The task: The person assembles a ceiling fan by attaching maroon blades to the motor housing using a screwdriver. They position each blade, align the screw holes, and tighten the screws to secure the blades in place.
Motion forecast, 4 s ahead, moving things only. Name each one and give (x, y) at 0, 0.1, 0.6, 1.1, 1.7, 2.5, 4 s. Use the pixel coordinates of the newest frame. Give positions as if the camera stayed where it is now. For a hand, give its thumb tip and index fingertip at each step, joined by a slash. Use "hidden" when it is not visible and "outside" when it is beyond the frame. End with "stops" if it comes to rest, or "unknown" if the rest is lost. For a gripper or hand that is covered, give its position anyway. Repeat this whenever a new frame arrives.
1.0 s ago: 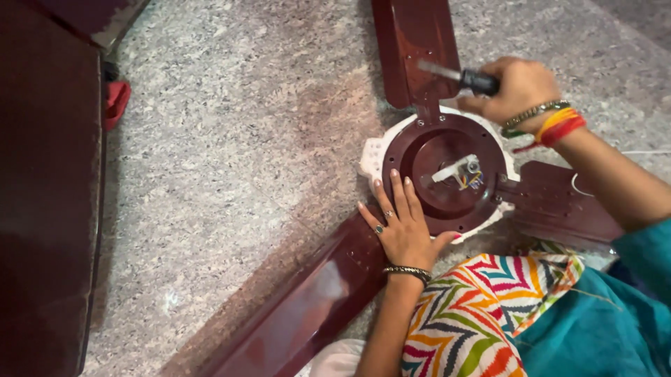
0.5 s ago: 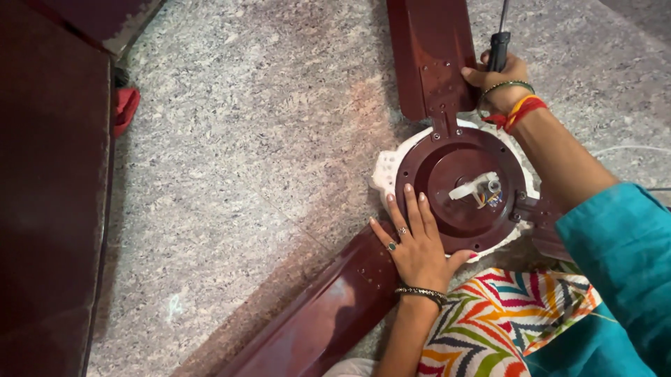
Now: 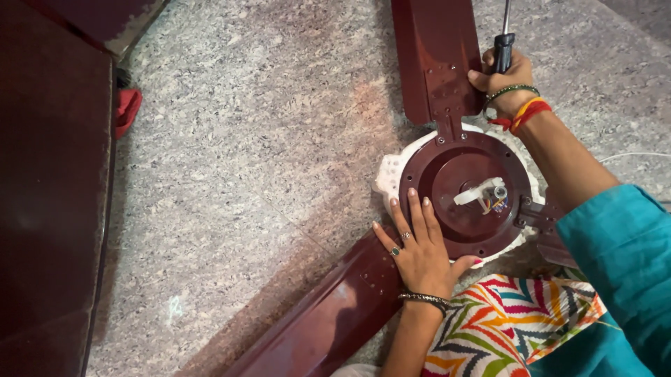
left hand: (476, 263)/(419, 200) (477, 263)/(420, 200) (477, 264)/(420, 200) (481, 268)/(419, 198) (479, 279)/(421, 193) (482, 271)/(419, 192) (487, 267)/(418, 192)
right hand: (471, 76)/(489, 67) (472, 76)/(489, 67) (472, 75)/(489, 66) (472, 76)/(482, 60) (480, 81)/(487, 38) (482, 73)/(488, 59) (479, 70)/(488, 56)

